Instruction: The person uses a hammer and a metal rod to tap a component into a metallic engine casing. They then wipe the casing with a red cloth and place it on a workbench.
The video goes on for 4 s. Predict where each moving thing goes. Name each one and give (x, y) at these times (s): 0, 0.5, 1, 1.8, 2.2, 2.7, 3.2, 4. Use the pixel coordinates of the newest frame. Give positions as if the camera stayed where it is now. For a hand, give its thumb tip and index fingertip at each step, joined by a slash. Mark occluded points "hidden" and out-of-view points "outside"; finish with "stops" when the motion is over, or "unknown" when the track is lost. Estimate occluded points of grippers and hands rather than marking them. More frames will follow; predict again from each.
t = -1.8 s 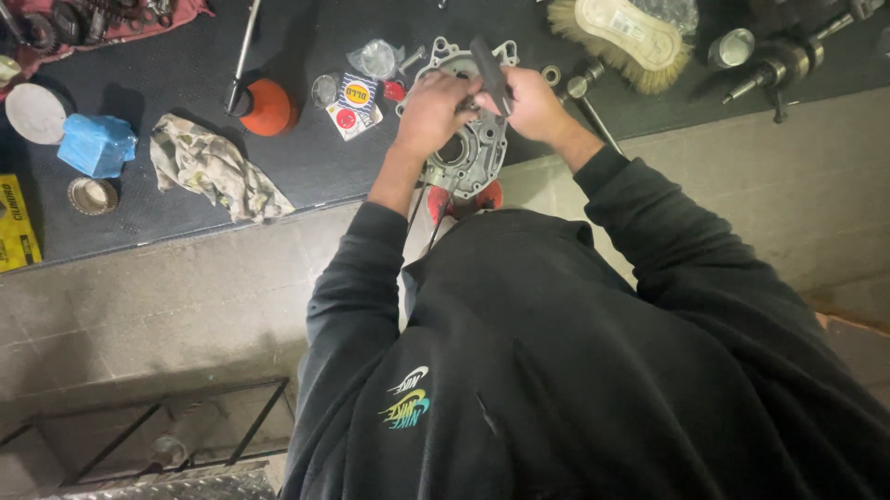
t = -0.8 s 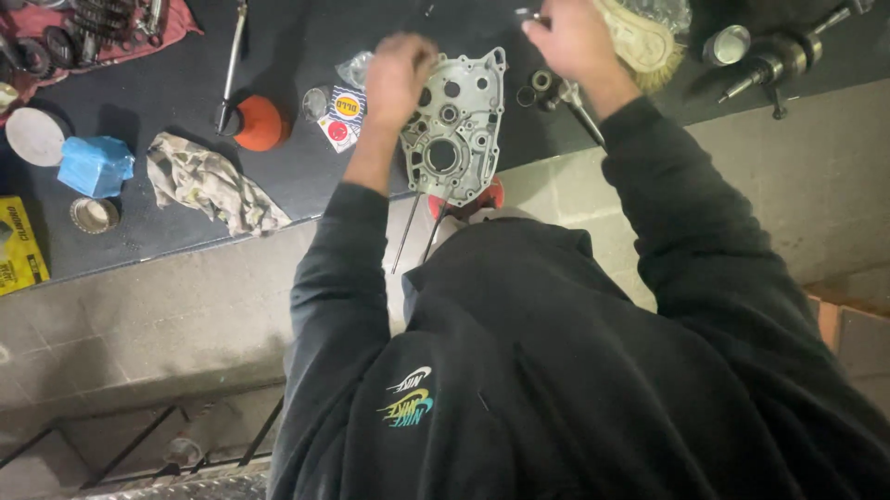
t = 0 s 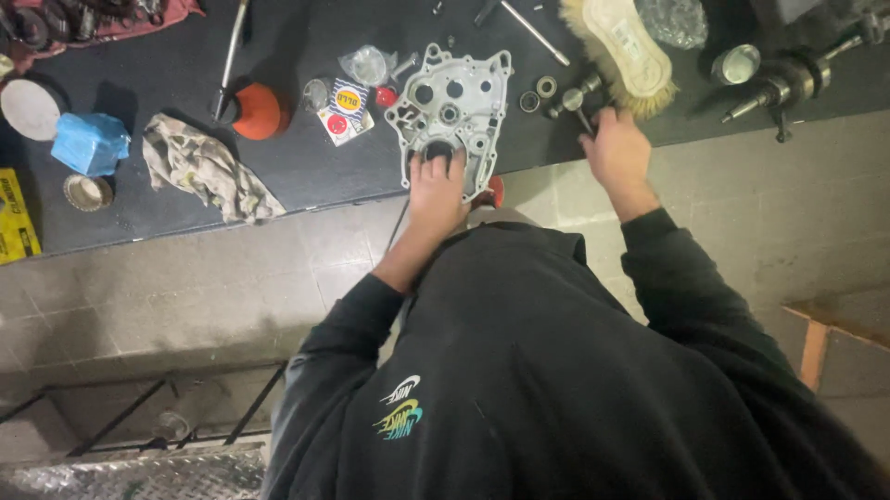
silver engine casing half: (451, 119) (425, 121) (439, 143) (440, 150) (442, 147) (438, 143) stops
metal ball-peen hammer: (580, 111) (607, 114) (548, 114) (489, 99) (504, 86) (474, 104) (457, 101) (471, 92)
small ball bearing: (449, 112) (447, 112) (456, 133) (454, 141) (456, 139) (453, 136) (454, 140) (454, 131)
left hand: (485, 198)/(458, 148) (387, 183)/(398, 146) (375, 180)/(409, 162) stops
right hand: (580, 141)/(599, 121) (603, 134)/(608, 124) (545, 116)/(555, 101) (505, 106)/(508, 98) (517, 89)/(517, 88) (487, 109)/(490, 104) (469, 110)/(475, 106) (489, 94)/(491, 91)

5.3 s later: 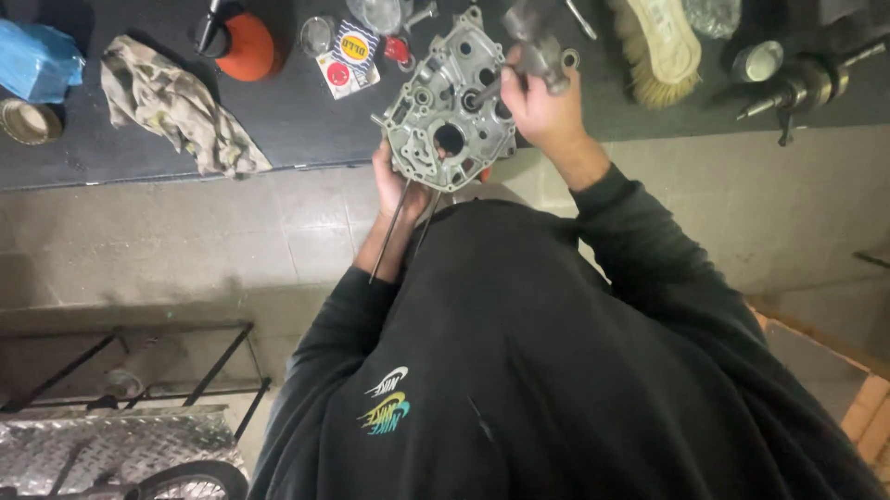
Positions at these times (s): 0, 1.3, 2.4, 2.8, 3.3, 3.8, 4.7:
silver engine casing half: (451, 106) (450, 99) (423, 101) (375, 109) (370, 116) (402, 129) (761, 279)
metal ball-peen hammer: (533, 58) (557, 43) (582, 79) (532, 42) (551, 53) stops
small ball bearing: (471, 101) (470, 92) (501, 92) stops
left hand: (382, 143)/(415, 128) (381, 134)/(416, 123) (342, 155)/(388, 135) (296, 206)/(354, 162) (293, 214)/(348, 168) (297, 218)/(372, 180) (739, 342)/(826, 275)
right hand: (504, 71)/(509, 64) (522, 45)/(525, 45) (579, 97)/(592, 84) (543, 54)/(542, 38) (498, 109)/(502, 97) (503, 112)/(514, 98) (769, 332)/(769, 288)

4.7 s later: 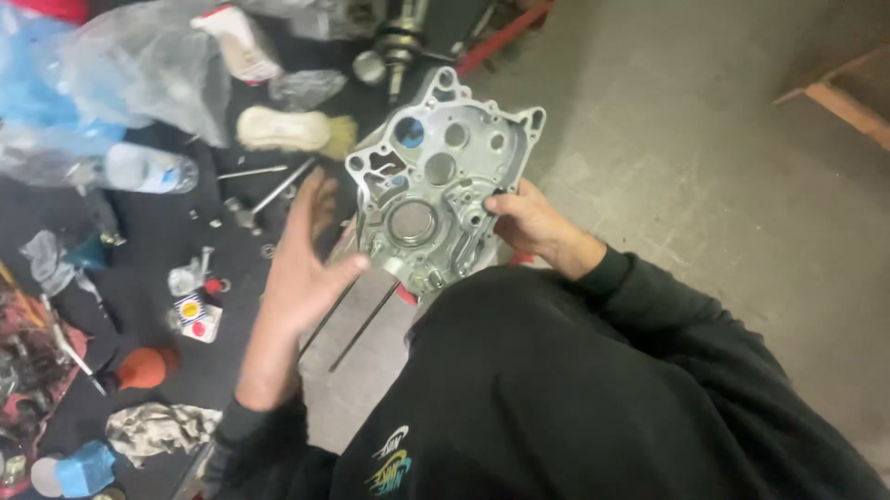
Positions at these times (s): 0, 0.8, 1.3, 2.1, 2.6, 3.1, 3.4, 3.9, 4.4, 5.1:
silver engine casing half: (438, 181) outside outside outside outside outside outside outside outside outside
left hand: (375, 259)/(324, 181) outside outside outside outside outside outside outside outside outside
right hand: (492, 200)/(472, 171) outside outside outside outside outside outside outside outside outside

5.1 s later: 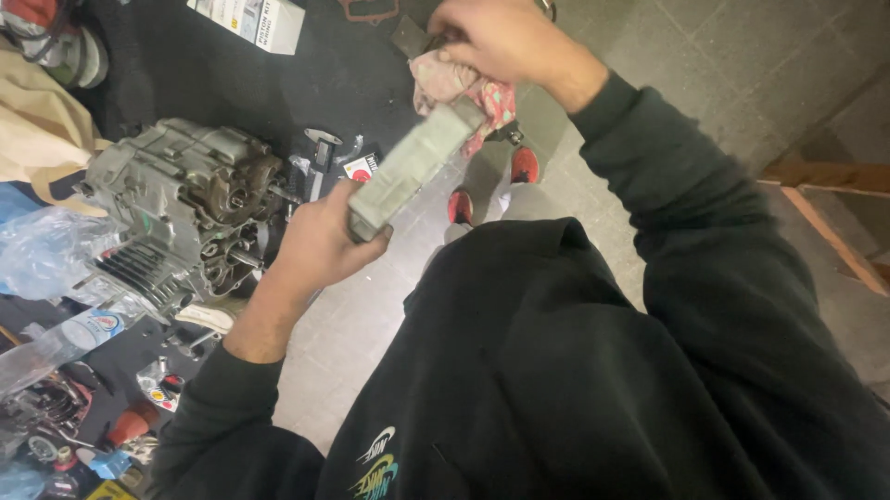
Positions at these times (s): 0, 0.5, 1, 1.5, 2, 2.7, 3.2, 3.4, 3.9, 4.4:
silver engine casing half: (414, 167) (393, 159) (391, 141) (403, 135) (405, 129) (405, 140) (405, 137) (407, 121) (410, 124) (421, 124)
red cloth: (466, 89) (475, 86) (478, 88) (482, 92) (487, 96) (484, 111) (484, 111) (488, 119) (486, 111) (483, 101)
left hand: (388, 237)/(367, 194) (363, 217)/(342, 169) (356, 203)/(335, 142) (371, 201)/(337, 140) (367, 190)/(347, 127) (374, 208)/(345, 155) (373, 201)/(349, 143) (373, 193)/(346, 121) (379, 183)/(353, 121) (391, 184)/(363, 127)
right hand: (446, 57)/(443, 34) (516, 125)/(503, 107) (509, 126)/(500, 115) (512, 125)/(507, 126) (517, 109)/(509, 95) (496, 121)/(448, 59) (498, 134)/(449, 56) (489, 118)/(462, 71) (483, 103)/(487, 74) (560, 127)/(498, 155)

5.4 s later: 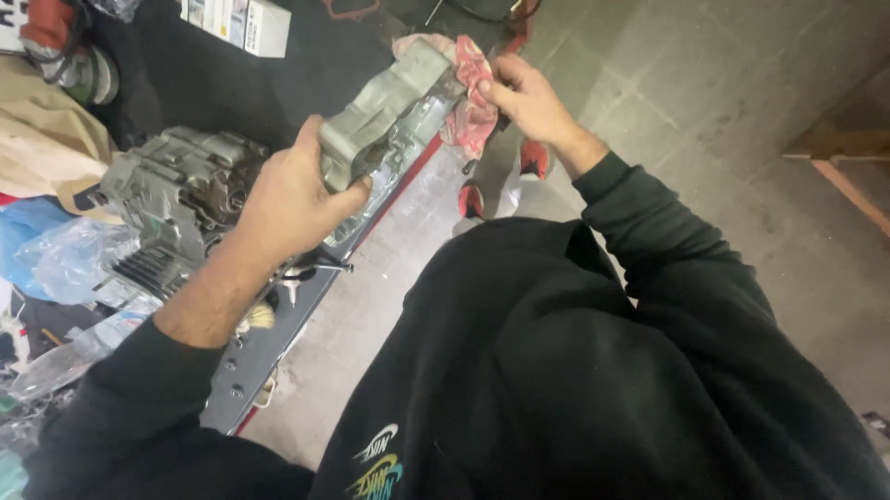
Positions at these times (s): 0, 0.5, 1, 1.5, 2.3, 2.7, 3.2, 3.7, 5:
silver engine casing half: (389, 125) (389, 121) (397, 129) (393, 121) (394, 150) (395, 151) (403, 137) (405, 138) (398, 150)
metal vise handle: hidden hidden hidden hidden (479, 163) (484, 157) (474, 163) (515, 107) (502, 119)
left hand: (367, 184)/(335, 140) (373, 194)/(337, 133) (381, 199)/(344, 140) (375, 186)/(348, 127) (382, 186)/(359, 135) (383, 191)/(355, 139) (396, 183)/(369, 136) (395, 182)/(366, 133) (397, 176)/(359, 116)
right hand: (484, 89)/(485, 94) (457, 53)/(464, 68) (452, 57)/(465, 73) (457, 58)/(466, 67) (474, 83)/(484, 74) (489, 128)/(497, 120) (470, 185)/(481, 144) (536, 76)/(543, 66) (516, 101)/(503, 95)

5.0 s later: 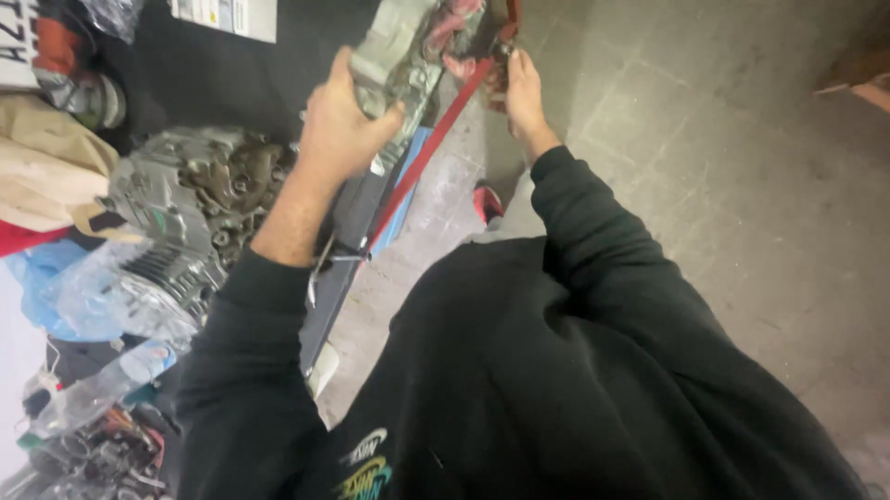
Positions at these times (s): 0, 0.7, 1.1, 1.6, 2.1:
silver engine casing half: (394, 58) (398, 58) (407, 33) (373, 37) (373, 37)
metal vise handle: (506, 67) (482, 82) (478, 82) (484, 72) (484, 72)
left hand: (398, 102)/(349, 41) (400, 98)/(353, 37) (404, 102)/(352, 43) (383, 147)/(301, 57) (451, 253)/(464, 250)
right hand: (518, 43)/(503, 45) (481, 73)/(461, 100) (481, 81)/(463, 96) (518, 42)/(521, 42) outside

